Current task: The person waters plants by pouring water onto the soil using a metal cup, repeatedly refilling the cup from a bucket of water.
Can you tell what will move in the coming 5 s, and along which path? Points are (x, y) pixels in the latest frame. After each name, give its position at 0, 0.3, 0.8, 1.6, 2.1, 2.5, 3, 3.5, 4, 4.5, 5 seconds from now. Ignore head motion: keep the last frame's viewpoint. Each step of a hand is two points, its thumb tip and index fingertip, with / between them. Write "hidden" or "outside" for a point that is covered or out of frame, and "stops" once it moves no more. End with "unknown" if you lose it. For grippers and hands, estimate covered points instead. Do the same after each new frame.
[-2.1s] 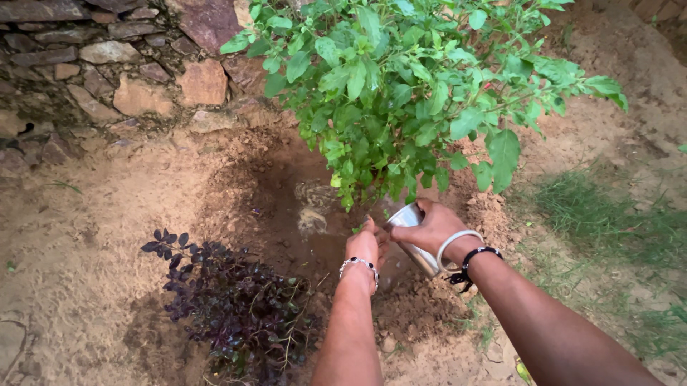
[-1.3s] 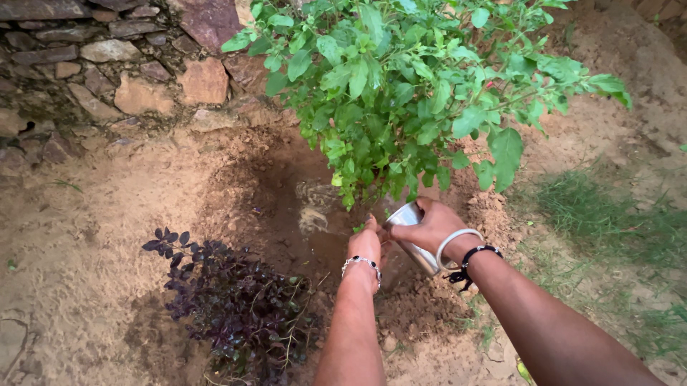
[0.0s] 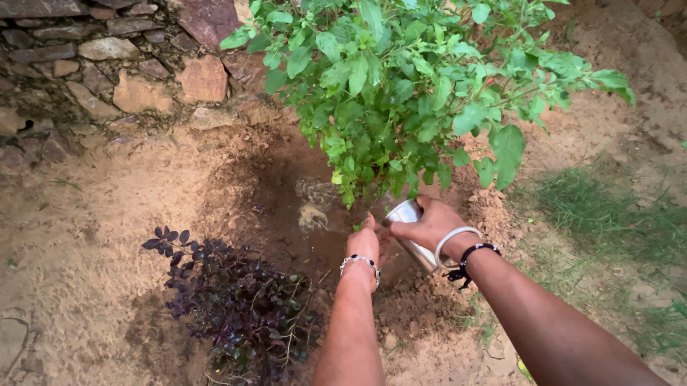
right hand: (395, 229)/(414, 215) (394, 229)/(415, 215) (393, 228)/(414, 217) (393, 227)/(411, 213) (390, 226)/(411, 214) (389, 227)/(412, 208) (386, 225)/(434, 184) (389, 225)/(419, 209) stops

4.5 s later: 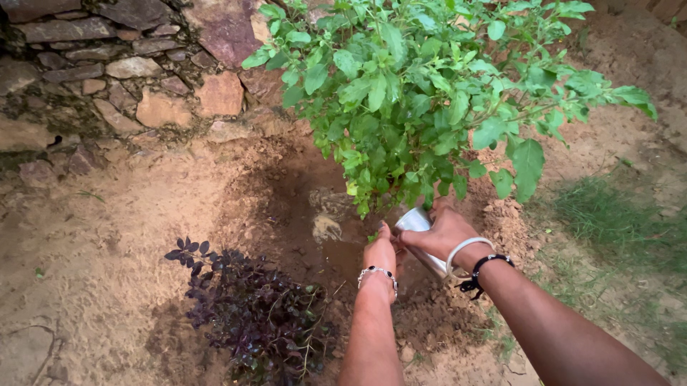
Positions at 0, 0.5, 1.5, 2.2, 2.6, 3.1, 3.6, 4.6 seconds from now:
steel cup: (425, 240) (424, 240) (410, 236) (369, 248) (367, 249) (366, 247) (368, 248) (364, 241)
left hand: (383, 224)/(400, 237) (383, 223)/(401, 235) (416, 237)/(411, 232) (381, 264)/(352, 235) (378, 269)/(351, 234) (375, 267)/(355, 231) (374, 268)/(354, 228) (375, 260)/(345, 226)
right hand: (406, 238)/(435, 220) (404, 238)/(433, 220) (402, 215)/(414, 203) (451, 259)/(445, 220) (474, 294)/(468, 271) (491, 292)/(484, 267) (490, 292)/(483, 267) (487, 291)/(477, 266)

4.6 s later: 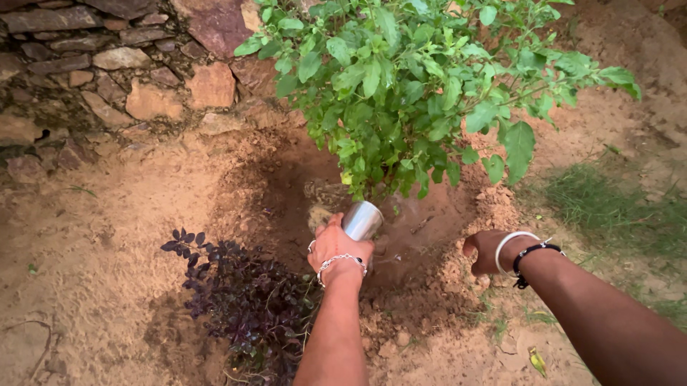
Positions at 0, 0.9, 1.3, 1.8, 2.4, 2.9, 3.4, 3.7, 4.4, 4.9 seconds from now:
steel cup: (357, 227) (357, 227) (359, 228) (362, 231) (359, 230) (355, 229) (377, 215) (416, 221) (523, 225) (658, 266)
left hand: (368, 246)/(338, 213) (368, 246)/(338, 217) (368, 247)/(340, 218) (368, 251)/(344, 218) (361, 242)/(343, 216) (356, 241)/(341, 208) (394, 223)/(357, 206) (424, 241)/(392, 215) (542, 257)/(500, 220) outside/(631, 251)
right hand: (477, 275)/(468, 251) (476, 274)/(467, 251) (474, 274)/(466, 250) (464, 277)/(458, 253) (475, 292)/(469, 270) (424, 257)/(424, 245) (402, 202)/(407, 225) (423, 211)/(431, 222) (536, 230)/(559, 207) outside

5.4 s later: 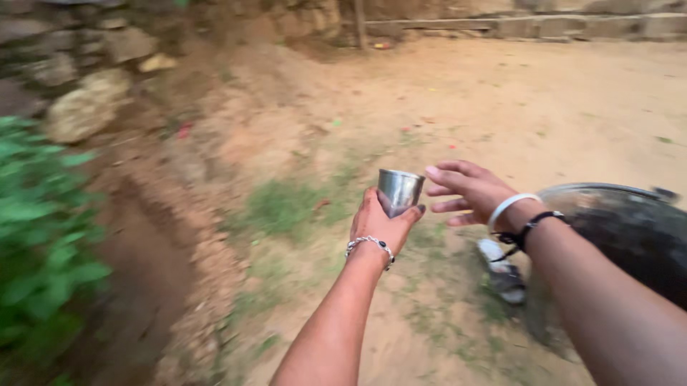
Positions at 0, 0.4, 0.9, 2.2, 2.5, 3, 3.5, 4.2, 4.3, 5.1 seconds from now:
steel cup: (398, 199) (487, 198) (556, 226) (524, 284) (524, 284) (517, 271) (542, 239) (550, 173) (545, 164) (375, 186)
left hand: (420, 210)/(378, 191) (506, 208)/(465, 194) (558, 270)/(521, 205) (534, 251)/(507, 231) (533, 259)/(504, 237) (527, 255)/(518, 241) (543, 249)/(516, 242) (394, 207)/(385, 212) (375, 207)/(370, 218) (235, 260)/(241, 267)
right hand: (432, 171)/(437, 169) (488, 199)/(483, 171) (547, 220)/(558, 196) (532, 284)/(517, 272) (529, 290)/(516, 281) (519, 280)/(530, 280) (534, 228)/(553, 234) (549, 149)/(586, 154) (546, 139)/(583, 144) (356, 181)/(392, 158)

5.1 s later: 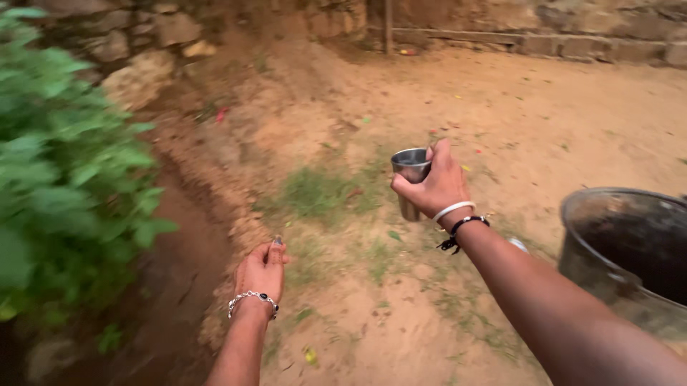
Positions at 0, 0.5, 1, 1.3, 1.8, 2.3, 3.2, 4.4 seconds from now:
steel cup: (413, 183) (277, 232) (178, 294) (94, 343) outside outside outside outside
left hand: (278, 244)/(281, 251) (187, 273)/(193, 281) (147, 308)/(153, 309) (94, 321)/(109, 319) (6, 348)/(25, 338) outside outside outside
right hand: (396, 177)/(431, 158) (261, 230)/(292, 190) (162, 305)/(173, 266) (72, 358)/(83, 310) outside outside outside outside

